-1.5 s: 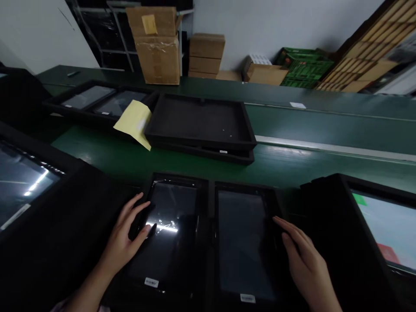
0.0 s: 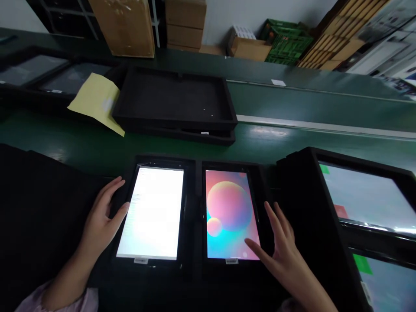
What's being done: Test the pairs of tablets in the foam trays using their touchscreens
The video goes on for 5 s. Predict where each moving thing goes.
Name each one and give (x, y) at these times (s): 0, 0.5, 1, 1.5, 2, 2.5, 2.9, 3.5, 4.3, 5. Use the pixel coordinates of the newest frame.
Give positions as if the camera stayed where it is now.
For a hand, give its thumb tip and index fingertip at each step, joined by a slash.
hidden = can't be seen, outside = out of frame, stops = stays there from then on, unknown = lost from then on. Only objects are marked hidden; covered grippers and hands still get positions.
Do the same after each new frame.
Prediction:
left hand: (128, 200)/(125, 182) (140, 220)/(126, 183) (145, 223)/(119, 189) (135, 237)/(121, 194) (126, 244)/(120, 199) (131, 214)/(103, 183) (129, 208)/(109, 182) (128, 205)/(115, 183) (128, 203)/(119, 183) (130, 202)/(119, 183)
right hand: (247, 236)/(265, 205) (237, 242)/(262, 206) (256, 221)/(267, 200) (234, 253)/(219, 257) (234, 251)/(219, 249) (237, 244)/(222, 240) (261, 211)/(249, 208) (246, 209)/(239, 203) (242, 217)/(231, 217) (257, 208)/(247, 204)

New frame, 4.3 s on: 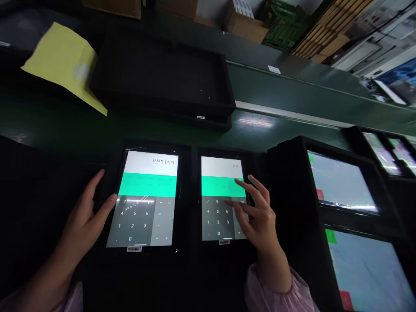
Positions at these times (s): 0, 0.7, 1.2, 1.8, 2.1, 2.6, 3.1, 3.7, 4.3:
left hand: (115, 192)/(101, 170) (117, 191)/(102, 170) (116, 191)/(101, 170) (116, 190)/(101, 170) (113, 192)/(100, 172) (117, 202)/(109, 181) (113, 205)/(111, 184) (115, 201)/(112, 183) (116, 202)/(111, 182)
right hand: (236, 203)/(225, 202) (250, 193)/(240, 189) (246, 193)/(236, 189) (251, 192)/(238, 188) (251, 193)/(239, 188) (216, 197)/(208, 186) (183, 193)/(173, 194) (183, 204)/(180, 221) (181, 198)/(170, 202)

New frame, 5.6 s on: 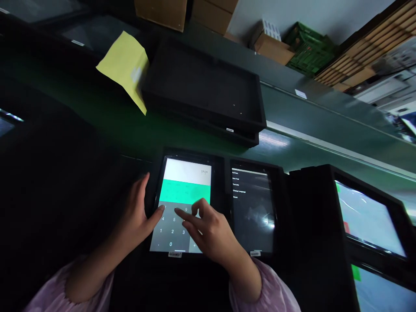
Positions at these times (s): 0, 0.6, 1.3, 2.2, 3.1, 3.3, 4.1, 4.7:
left hand: (162, 201)/(149, 174) (163, 201)/(148, 175) (157, 195)/(148, 173) (169, 168)/(156, 144) (166, 164)/(158, 147) (165, 166)/(158, 147) (169, 165)/(158, 144) (173, 164)/(160, 138)
right hand: (187, 218)/(178, 208) (214, 200)/(205, 206) (213, 200)/(203, 194) (270, 202)/(258, 191) (250, 205)/(236, 199) (248, 205)/(235, 202) (246, 194)/(245, 181) (265, 195)/(254, 186)

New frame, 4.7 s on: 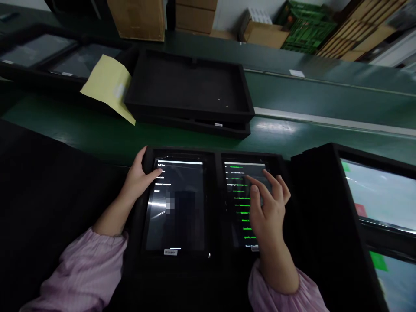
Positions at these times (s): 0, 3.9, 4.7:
black foam tray with two tablets: hidden (216, 217) (214, 207)
left hand: (162, 169)/(148, 146) (127, 190)/(136, 162) (209, 187)/(205, 150)
right hand: (254, 188)/(246, 179) (280, 207)/(287, 203) (268, 179)/(274, 173)

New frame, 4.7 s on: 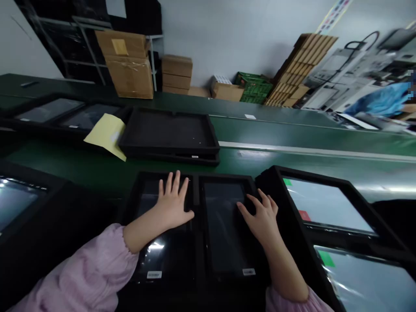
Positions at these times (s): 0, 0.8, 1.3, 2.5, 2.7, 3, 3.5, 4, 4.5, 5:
left hand: (191, 211)/(187, 179) (189, 185)/(182, 166) (148, 196)/(135, 171) (145, 185)/(131, 172) (147, 191)/(131, 174) (145, 215)/(129, 182) (150, 271)/(152, 209) (144, 212)/(123, 181) unknown
right hand: (238, 200)/(245, 195) (240, 195)/(244, 192) (247, 206)/(249, 200) (240, 220)/(248, 201) (245, 210)/(249, 201) (247, 207)/(249, 203) (242, 227)/(252, 207) (242, 270)/(258, 226) (241, 245)/(260, 220) (244, 249)/(243, 234)

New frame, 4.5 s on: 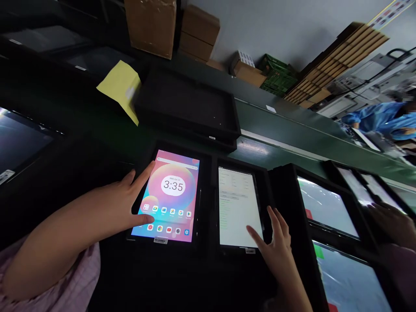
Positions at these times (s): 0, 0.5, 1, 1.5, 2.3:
right hand: (248, 226)/(267, 208) (256, 230)/(256, 217) (241, 243)/(228, 242) (249, 241)/(235, 239) (243, 241)/(229, 241)

